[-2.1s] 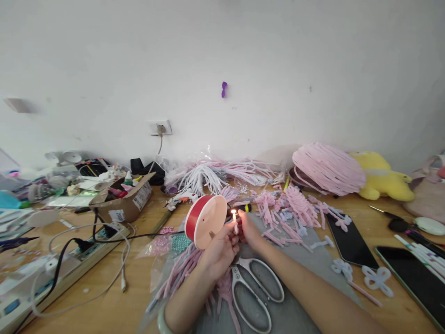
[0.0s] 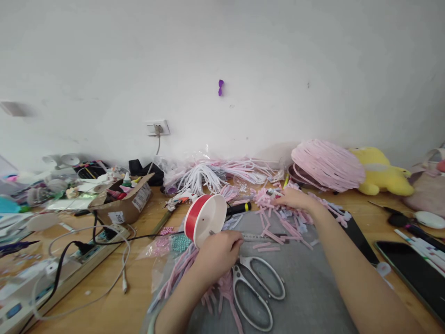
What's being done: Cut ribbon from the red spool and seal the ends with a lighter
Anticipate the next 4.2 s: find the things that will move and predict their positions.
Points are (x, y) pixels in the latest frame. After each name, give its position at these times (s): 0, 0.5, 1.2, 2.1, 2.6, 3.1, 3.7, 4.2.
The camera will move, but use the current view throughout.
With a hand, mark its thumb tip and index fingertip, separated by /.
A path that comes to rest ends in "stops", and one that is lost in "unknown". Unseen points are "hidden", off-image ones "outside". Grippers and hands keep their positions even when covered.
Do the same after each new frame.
small printed lighter: (276, 192) (283, 180) (280, 179) (280, 189) (282, 184) (264, 192) (248, 205) (247, 203)
short pink pipe cleaner piece: hidden hidden hidden hidden hidden (255, 211) (241, 212) (238, 213)
left hand: (239, 242)/(242, 248) (240, 239)/(243, 245) (275, 208)/(262, 205) (256, 230)/(257, 225) (277, 219)/(278, 218) (249, 216)/(254, 217) (243, 220)/(242, 222) (244, 217)/(241, 221)
right hand: (272, 204)/(281, 206) (274, 185)/(276, 189) (268, 184)/(271, 187) (270, 198)/(273, 205) (272, 190)/(275, 197) (258, 203)/(259, 205) (239, 214)/(245, 217) (236, 207)/(239, 209)

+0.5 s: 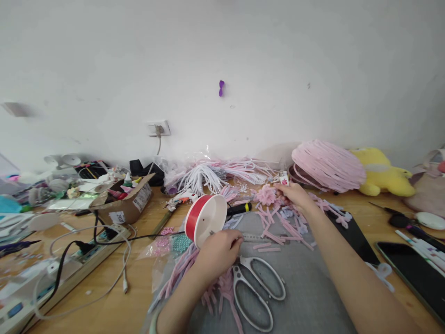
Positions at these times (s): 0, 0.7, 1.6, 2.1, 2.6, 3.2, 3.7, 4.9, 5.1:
small printed lighter: (284, 180) (281, 179) (281, 190) (283, 185) (265, 193) (248, 205) (248, 204) (245, 213) (245, 215)
short pink pipe cleaner piece: hidden hidden hidden hidden (255, 211) (241, 213) stops
left hand: (240, 239)/(243, 245) (275, 209)/(263, 205) (256, 230)/(257, 226) (278, 220)/(278, 219) (250, 216)/(254, 218) (243, 220)/(242, 222) (244, 218)/(242, 222) stops
right hand: (274, 185)/(277, 190) (269, 184)/(271, 187) (271, 198)/(274, 206) (273, 191)/(276, 198) (259, 203)/(259, 205) (240, 214)/(245, 217) (237, 208)/(239, 209) (245, 201)/(246, 223) (244, 204)/(244, 224)

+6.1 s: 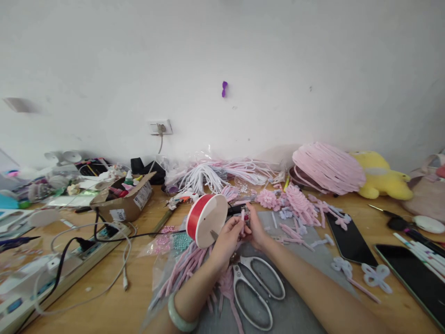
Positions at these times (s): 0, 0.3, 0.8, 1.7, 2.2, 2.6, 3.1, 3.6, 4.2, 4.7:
small printed lighter: (246, 218) (241, 216) (239, 216) (238, 218) (238, 222) (238, 226) (242, 218) (238, 215) stops
short pink pipe cleaner piece: (242, 217) (235, 212) (234, 212) (234, 212) (234, 211) (227, 207) (231, 210) stops
left hand: (248, 219)/(247, 229) (238, 216)/(240, 223) (235, 216)/(237, 222) (234, 215)/(238, 221) (234, 215)/(238, 221) (231, 211)/(231, 216) (234, 213)/(234, 221) stops

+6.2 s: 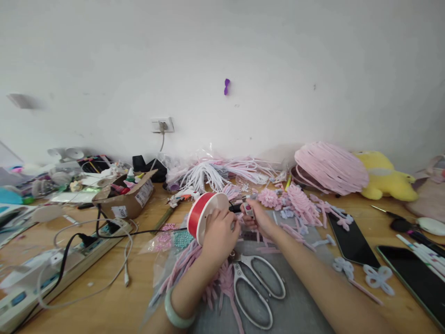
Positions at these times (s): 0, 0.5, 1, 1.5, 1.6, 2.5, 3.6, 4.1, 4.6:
small printed lighter: (248, 211) (242, 216) (243, 218) (243, 217) (243, 217) (242, 218) (258, 207) (256, 215) (251, 204)
left hand: (236, 220)/(237, 225) (243, 216)/(241, 223) (246, 217)/(244, 224) (245, 217)/(241, 227) (245, 216)/(241, 226) (243, 216)/(241, 225) (210, 261)/(213, 269) (211, 259)/(213, 257) (243, 218)/(244, 231)
right hand: (244, 201)/(244, 213) (241, 203)/(237, 224) (240, 206)/(238, 221) (241, 207)/(237, 223) (241, 207)/(237, 223) (240, 208)/(237, 225) (252, 216)/(264, 218) (256, 228)/(256, 222) (241, 208)/(249, 211)

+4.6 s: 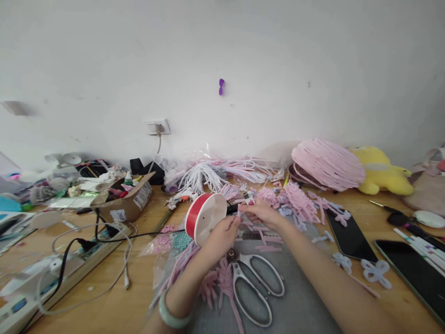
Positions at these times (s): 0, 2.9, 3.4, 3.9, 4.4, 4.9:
small printed lighter: (249, 203) (245, 215) (244, 217) (243, 219) (242, 222) (247, 208)
short pink pipe cleaner piece: (240, 211) (241, 213) (240, 213) (240, 214) (229, 206) (231, 210)
left hand: (241, 218)/(242, 230) (244, 218)/(246, 226) (244, 217)/(246, 226) (244, 217)/(245, 225) (234, 209)/(237, 213) (235, 210)/(237, 221)
right hand: (238, 208)/(247, 210) (243, 207)/(242, 226) unknown

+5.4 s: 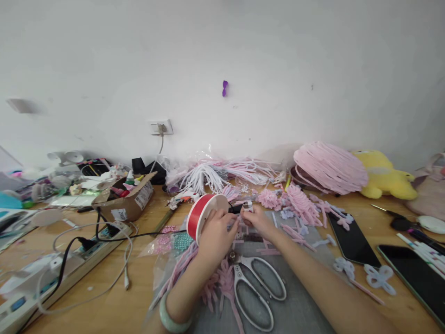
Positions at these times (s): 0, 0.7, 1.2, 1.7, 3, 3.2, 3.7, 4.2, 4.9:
small printed lighter: (248, 207) (247, 218) stops
left hand: (238, 221)/(240, 221) (248, 220)/(245, 229) (246, 221)/(245, 226) (247, 221)/(246, 226) (243, 218)/(243, 225) (242, 218)/(243, 225) (245, 219)/(245, 228) stops
right hand: (242, 214)/(247, 219) (246, 202)/(244, 222) (245, 203)/(243, 222) (243, 207)/(243, 221) (243, 211)/(240, 226) (242, 210)/(241, 225) (249, 201)/(243, 223) (246, 207)/(243, 223) (244, 209)/(243, 223)

